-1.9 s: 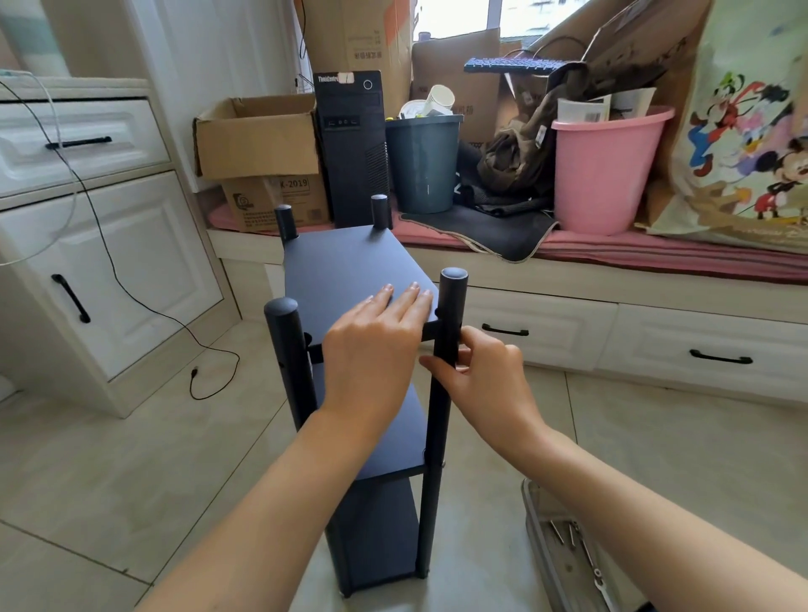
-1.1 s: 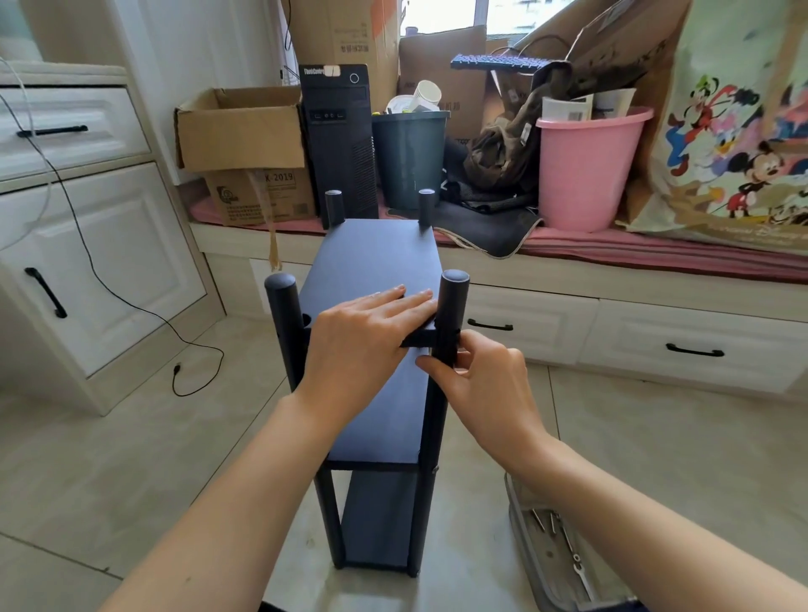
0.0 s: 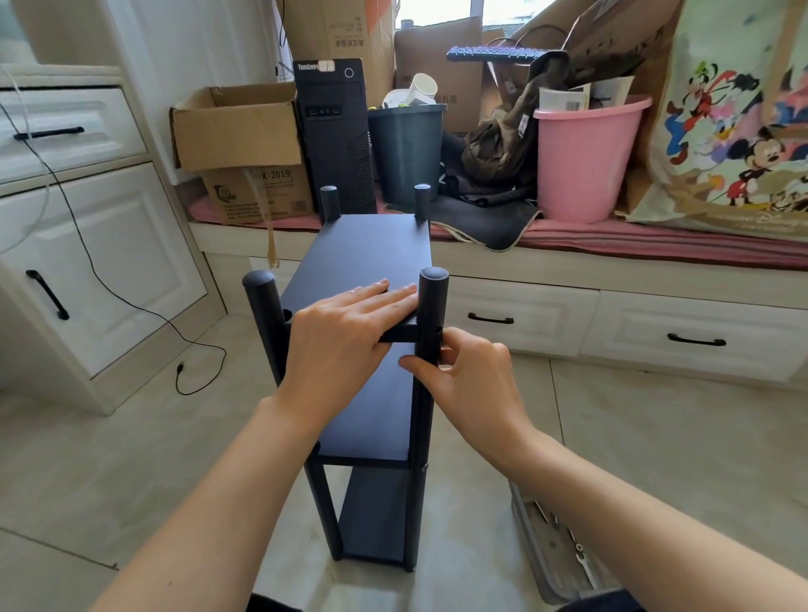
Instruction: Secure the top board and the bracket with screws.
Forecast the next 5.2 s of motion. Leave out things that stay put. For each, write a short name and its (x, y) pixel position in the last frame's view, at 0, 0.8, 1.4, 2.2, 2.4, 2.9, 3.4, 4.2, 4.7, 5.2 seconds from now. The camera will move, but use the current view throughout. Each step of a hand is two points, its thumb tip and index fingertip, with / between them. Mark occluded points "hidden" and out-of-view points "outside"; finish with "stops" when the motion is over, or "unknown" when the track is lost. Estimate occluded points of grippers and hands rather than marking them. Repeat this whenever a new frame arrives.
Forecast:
black three-tier shelf rack: (369, 406) (364, 417) (360, 422) (461, 409) (484, 405) (504, 403) (527, 398) (532, 381) (510, 415) (500, 430)
translucent gray plastic bin: (562, 549) (562, 549) (562, 549) (562, 549) (580, 523) (554, 514) (536, 519) stops
silver screw: (555, 511) (555, 511) (555, 511) (555, 511) (555, 511) (555, 511) hidden hidden (508, 484) (558, 358)
left hand: (404, 324)/(409, 292) (426, 333)/(412, 318) (418, 335)/(401, 309) (500, 306)/(477, 303) (514, 303)/(493, 305) (525, 305)/(506, 296) (548, 319)/(515, 316) (546, 324)/(510, 321) (549, 327)/(521, 319) (534, 339)/(506, 365)
right hand: (402, 356)/(417, 340) (440, 317)/(419, 316) (404, 286)/(392, 298) (559, 504)/(558, 514) (538, 546)/(565, 563) (501, 548)/(526, 560) (524, 523)/(523, 524) (524, 523)/(515, 529) (509, 487)/(508, 490) (565, 355)/(560, 360)

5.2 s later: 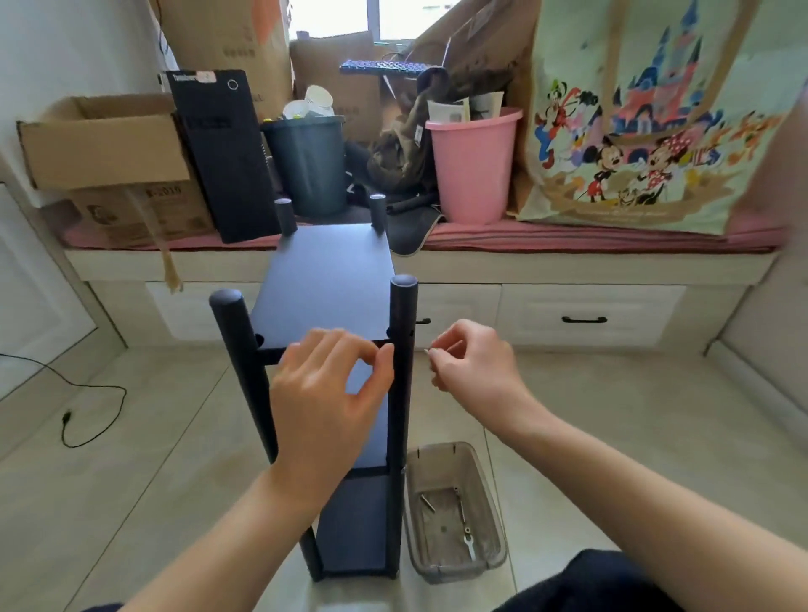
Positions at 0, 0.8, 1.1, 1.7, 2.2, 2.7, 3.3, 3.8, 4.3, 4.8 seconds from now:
black three-tier shelf rack: (366, 429) (361, 404) (357, 407) (348, 411) (349, 410) (354, 411) (358, 410) (307, 406) stops
silver screw: (428, 352) (415, 331) (419, 329) (409, 334) (406, 330) (407, 331) (407, 328) (406, 328) (410, 326) (412, 324)
left hand: (387, 338)/(373, 365) (381, 336)/(383, 322) (380, 337)/(385, 323) (376, 336)/(383, 318) (378, 336)/(386, 317) (379, 334)/(385, 317) (380, 335)/(390, 327) (385, 336)/(387, 328) (391, 330)/(401, 322) (389, 317)/(397, 313)
right hand: (437, 348)/(432, 353) (449, 332)/(438, 339) (448, 334)/(441, 338) (433, 343)/(430, 344) (423, 334)/(419, 335) (421, 339)/(417, 336) (419, 332)/(420, 330) (414, 337)/(421, 335) (419, 335)/(423, 329) (423, 333)/(425, 329)

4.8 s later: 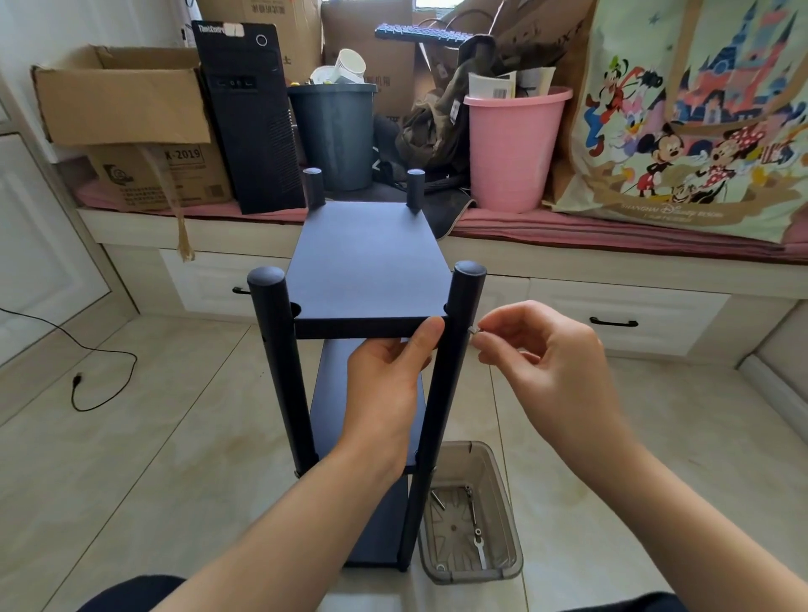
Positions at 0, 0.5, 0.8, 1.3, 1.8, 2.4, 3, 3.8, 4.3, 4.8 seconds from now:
black three-tier shelf rack: (336, 404) (336, 405) (334, 406) (393, 426) (393, 415) (383, 425) (387, 418) (426, 424) (444, 394) (451, 374)
silver screw: (473, 329) (472, 330) (465, 331) hidden hidden hidden hidden (454, 323) stops
left hand: (443, 317)/(442, 310) (443, 321)/(441, 313) (439, 323)/(439, 313) (410, 333)/(408, 328) (418, 327)/(419, 296) (458, 343)/(424, 306) (457, 324)/(418, 284) (459, 309)/(422, 295) stops
right hand: (474, 336)/(477, 332) (472, 334)/(474, 333) (463, 328)/(471, 332) (466, 326)/(451, 289) (466, 328)/(450, 292) (458, 331)/(449, 300) (474, 326)/(444, 315) (506, 468)/(496, 467) (460, 515)/(453, 515) (470, 492)/(461, 485)

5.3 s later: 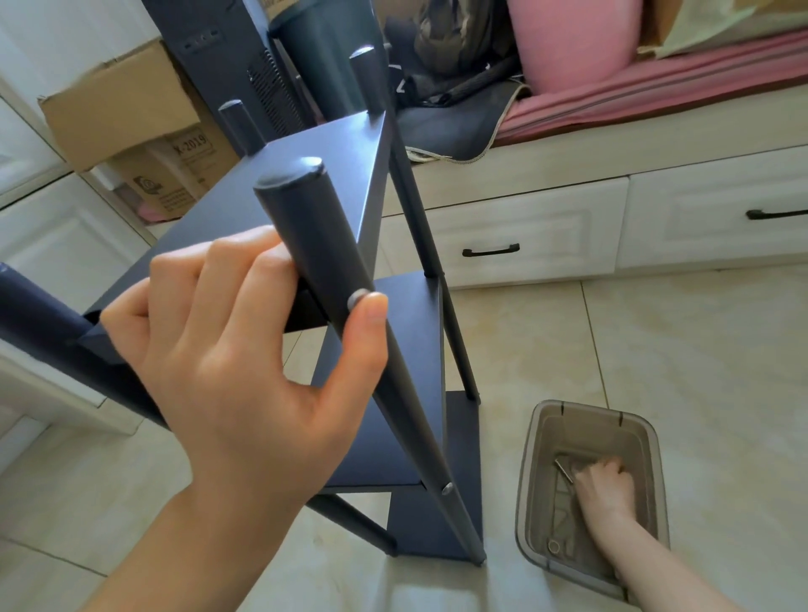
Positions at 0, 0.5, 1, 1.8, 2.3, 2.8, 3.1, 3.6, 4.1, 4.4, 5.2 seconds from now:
black three-tier shelf rack: (391, 385) (393, 384) (394, 383) (266, 455) (170, 408) (127, 435) (182, 433) (241, 447) (270, 444) (266, 445) (254, 446)
silver screw: (359, 299) (358, 299) (358, 300) hidden hidden hidden hidden hidden hidden (186, 575) (175, 584)
right hand: (599, 478)/(589, 469) (600, 473)/(591, 464) (607, 471)/(593, 464) (424, 364)/(424, 381) (256, 344)/(247, 376) (164, 393)/(170, 416) (187, 447)/(197, 461) (223, 487)/(236, 494) (250, 487)/(257, 494) (239, 515)/(241, 517) (211, 539)/(210, 540)

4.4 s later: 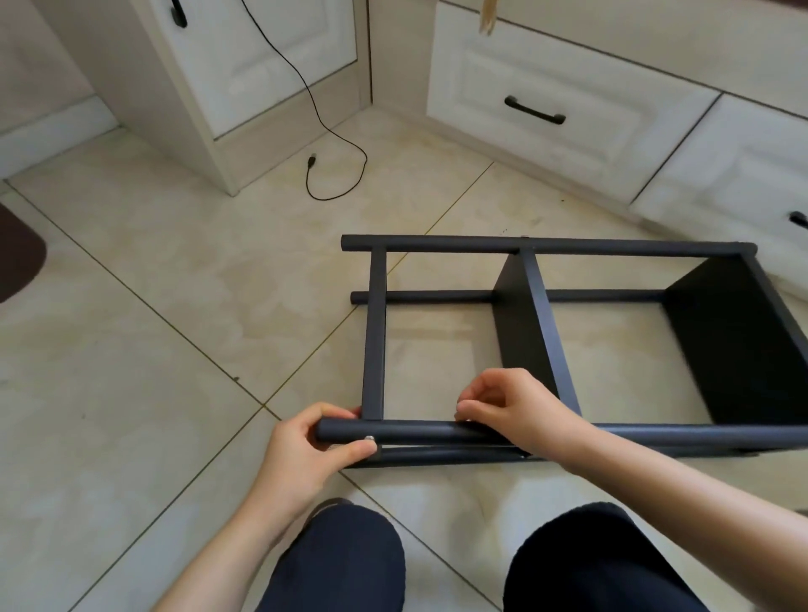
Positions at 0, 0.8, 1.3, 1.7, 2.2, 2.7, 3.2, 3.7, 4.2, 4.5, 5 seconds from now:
black three-tier shelf rack: (533, 343) (520, 336) (517, 331) (524, 333) (522, 333) stops
left hand: (370, 449)/(358, 426) (369, 451)/(348, 443) (374, 456)/(358, 431) (373, 448)/(375, 372) (373, 448)/(379, 369) (374, 448)/(379, 369) (373, 446)/(379, 375) stops
right hand: (456, 406)/(458, 410) (398, 407)/(389, 405) (397, 416)/(389, 412) (399, 422)/(395, 418) (373, 419)/(375, 416) (370, 424)/(372, 423) (375, 426)/(370, 432) (367, 430)/(367, 436) (370, 429)/(368, 437) stops

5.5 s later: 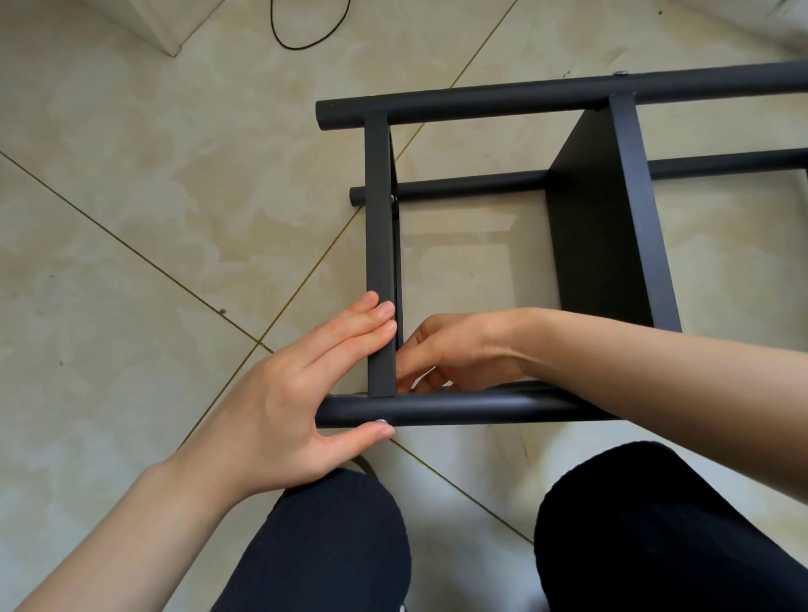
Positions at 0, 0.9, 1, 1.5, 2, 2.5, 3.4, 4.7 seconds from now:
black three-tier shelf rack: (614, 242) (611, 242) (611, 242) (611, 243) (611, 242) (611, 243) (611, 242) (672, 274)
silver screw: (381, 421) (381, 421) (381, 421) (381, 420) (381, 420) (381, 420) (381, 421) (385, 397)
left hand: (393, 422)/(390, 325) (392, 423)/(389, 324) (392, 423)/(389, 324) (391, 422)/(388, 324) (392, 423)/(389, 324) (391, 422)/(388, 324) (393, 421)/(388, 323) (392, 400)/(372, 315)
right hand: (380, 382)/(385, 394) (386, 379)/(375, 390) (391, 381)/(381, 389) (381, 386)/(389, 397) (381, 374)/(384, 390) (386, 382)/(385, 394) (387, 384)/(395, 391) (458, 390)/(472, 393)

